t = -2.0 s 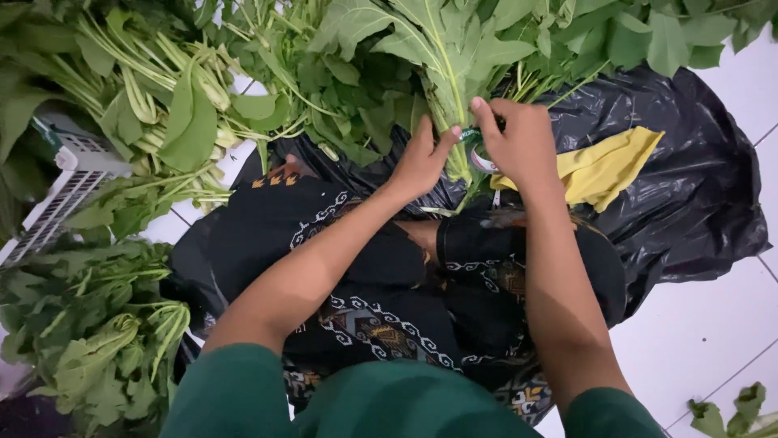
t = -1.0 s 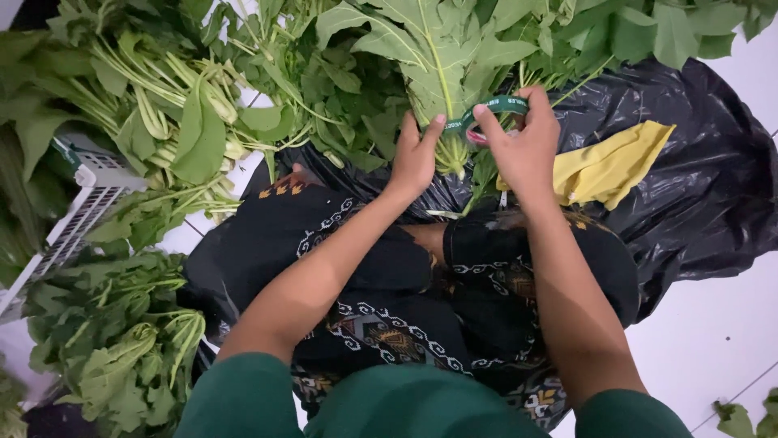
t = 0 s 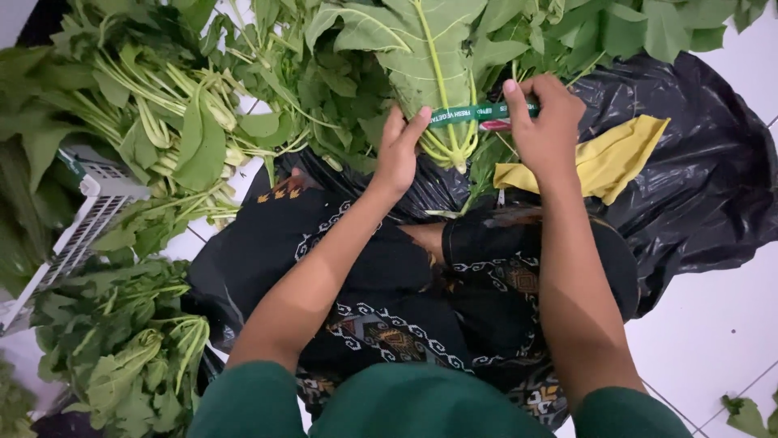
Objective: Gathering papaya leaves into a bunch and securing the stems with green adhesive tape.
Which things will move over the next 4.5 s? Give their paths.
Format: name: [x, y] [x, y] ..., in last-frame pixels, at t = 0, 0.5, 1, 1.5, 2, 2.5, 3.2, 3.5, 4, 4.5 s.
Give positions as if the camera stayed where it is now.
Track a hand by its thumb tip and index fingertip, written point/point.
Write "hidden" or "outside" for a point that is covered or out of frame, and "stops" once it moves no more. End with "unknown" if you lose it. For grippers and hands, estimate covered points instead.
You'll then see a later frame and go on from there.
bunch of broad papaya leaves: [438, 71] [438, 45] [446, 42] [430, 44] [425, 53] [452, 52] [460, 68] [465, 73] stops
roll of green tape: [511, 114] [498, 111] hidden hidden hidden hidden hidden [442, 140] [433, 139] [422, 134]
left hand: [422, 116]/[426, 97] [434, 103]/[422, 80] [440, 111]/[429, 94] [455, 124]/[436, 120] [432, 107]/[422, 100] [435, 147]/[440, 104] [438, 136]/[441, 101] [438, 137]/[440, 109] [422, 139]/[432, 116] [417, 126]/[421, 107]
right hand: [512, 86]/[522, 100] [499, 90]/[499, 99] [498, 114]/[491, 109] [463, 112]/[464, 121] [448, 112]/[450, 125] [448, 131]/[462, 122] [471, 133]/[475, 128] [476, 132]/[482, 128] stops

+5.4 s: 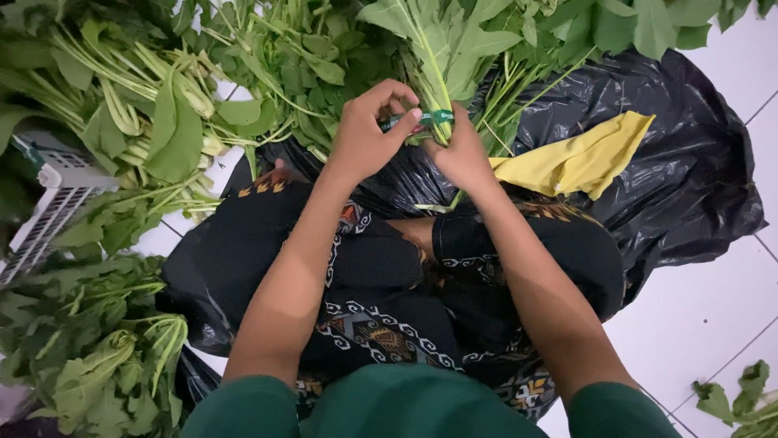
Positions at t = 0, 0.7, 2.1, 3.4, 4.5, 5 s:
bunch of broad papaya leaves: [435, 58] [430, 58] [417, 67] [410, 65] [395, 62] [395, 62]
roll of green tape: [399, 123] [402, 125] [428, 119] [448, 100] [398, 171] [398, 171]
yellow cloth: [583, 159] [583, 159] [583, 159] [583, 159] [620, 146] [623, 145]
left hand: [414, 118]/[414, 104] [411, 105]/[403, 109] [385, 100]/[378, 103] [406, 101]/[431, 123] [514, 159]/[518, 152] [492, 169]/[496, 158]
right hand: [429, 143]/[445, 103] [432, 142]/[443, 106] [453, 122]/[455, 110] [472, 109]/[476, 106] [542, 151]/[558, 129] [525, 157]/[538, 136]

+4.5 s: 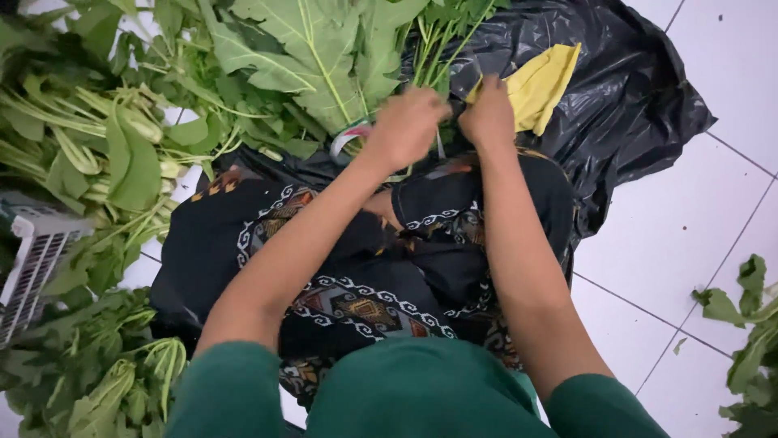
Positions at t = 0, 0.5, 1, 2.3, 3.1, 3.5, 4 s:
roll of green tape: [353, 144] [353, 144] [353, 144] [353, 144] [353, 144] [331, 165] [335, 121]
black-handled scissors: [440, 146] hidden hidden hidden [371, 135] [365, 132] [378, 123]
yellow cloth: [535, 88] [542, 88] [542, 91] [511, 96] stops
left hand: [433, 120]/[433, 113] [439, 142]/[440, 131] [445, 134]/[438, 131] [367, 118]/[374, 107] [316, 151]/[306, 142] [317, 146]/[309, 155] [315, 97]/[319, 142]
right hand: [471, 111]/[482, 87] [460, 121]/[469, 99] [457, 122]/[470, 99] [401, 141]/[394, 132] [367, 148]/[368, 127] [366, 141]/[364, 121] [369, 118]/[372, 118]

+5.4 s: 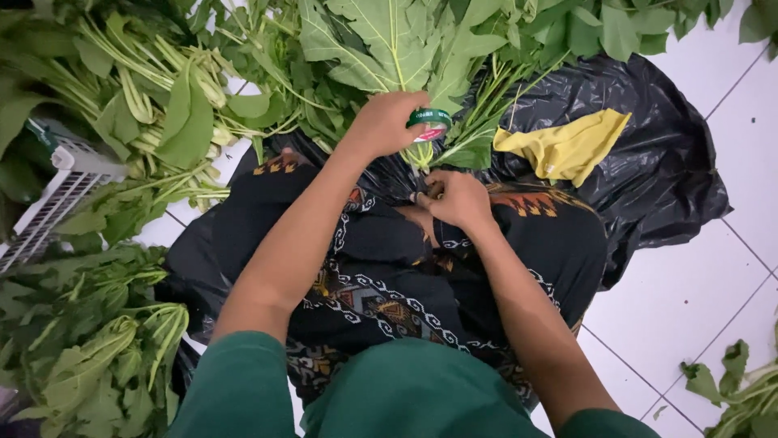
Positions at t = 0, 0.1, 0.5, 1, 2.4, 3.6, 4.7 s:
bunch of broad papaya leaves: [395, 58] [395, 58] [395, 58] [395, 58] [395, 58] [395, 58] [438, 54]
roll of green tape: [428, 124] [428, 125] [427, 122] [427, 121] [401, 96] [404, 168] [404, 168]
black-handled scissors: [421, 185] [422, 185] [421, 181] [422, 180] [428, 161] [482, 163] hidden
left hand: [426, 126]/[427, 107] [426, 126]/[427, 107] [424, 125]/[421, 113] [422, 123]/[425, 103] [402, 96]/[395, 85] [416, 124]/[399, 123] [441, 115]/[431, 94]
right hand: [421, 199]/[427, 186] [415, 198]/[427, 185] [414, 195]/[429, 181] [416, 193]/[429, 179] [433, 179]/[439, 160] [474, 143]/[483, 139] [448, 141]/[451, 117]

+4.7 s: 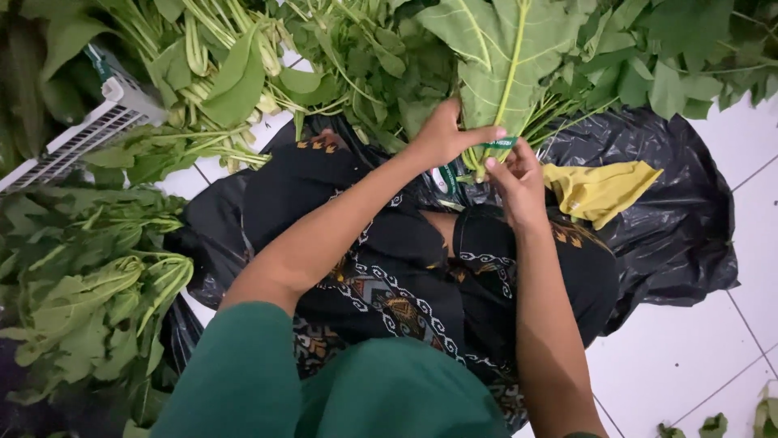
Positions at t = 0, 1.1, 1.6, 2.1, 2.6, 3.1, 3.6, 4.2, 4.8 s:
bunch of broad papaya leaves: [508, 75] [621, 152] [532, 125] [434, 38] [390, 32] stops
roll of green tape: [442, 180] [435, 193] stops
bunch of narrow-lobed papaya leaves: hidden [486, 81] [486, 81] [486, 81] [486, 81] [488, 79] [501, 83] [514, 88] [486, 93]
left hand: [499, 136]/[491, 113] [463, 208]/[461, 168] [508, 170]/[496, 150] [440, 51]/[414, 79] [444, 140]/[420, 131] [451, 141]/[443, 113] [461, 113]/[453, 118] [481, 96]/[467, 102] [459, 96]/[463, 93]
right hand: [493, 162]/[501, 139] [613, 160]/[624, 151] [534, 151]/[533, 131] [480, 155]/[471, 149] [461, 144]/[474, 140] [476, 135]/[481, 135] [482, 120]/[500, 120] [500, 132]/[508, 121] [459, 160]/[453, 151]

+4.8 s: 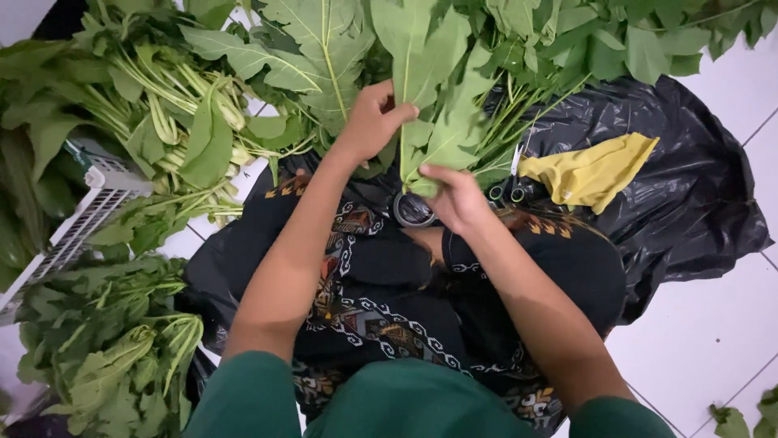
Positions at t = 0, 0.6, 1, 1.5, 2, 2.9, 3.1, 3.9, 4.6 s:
roll of green tape: [415, 208] [415, 208] [415, 208] [415, 208] [415, 208] [418, 201] [424, 165] [475, 149] [472, 135]
bunch of narrow-lobed papaya leaves: [435, 103] [470, 75] [416, 83] [438, 79] [442, 80] [449, 62] stops
left hand: [411, 111]/[416, 107] [453, 156]/[446, 131] [434, 103]/[403, 102] [445, 108]/[416, 90] [438, 114]/[419, 119] [420, 163]/[406, 145] [428, 161]/[414, 137] [453, 131]/[451, 124] [447, 122]/[440, 117]
right hand: [429, 171]/[422, 163] [457, 160]/[473, 113] [464, 135]/[465, 108] [462, 138]/[475, 107] [463, 142]/[483, 97] [434, 192]/[432, 177] [435, 170]/[445, 156] [478, 160]/[496, 138] [485, 142]/[493, 132]

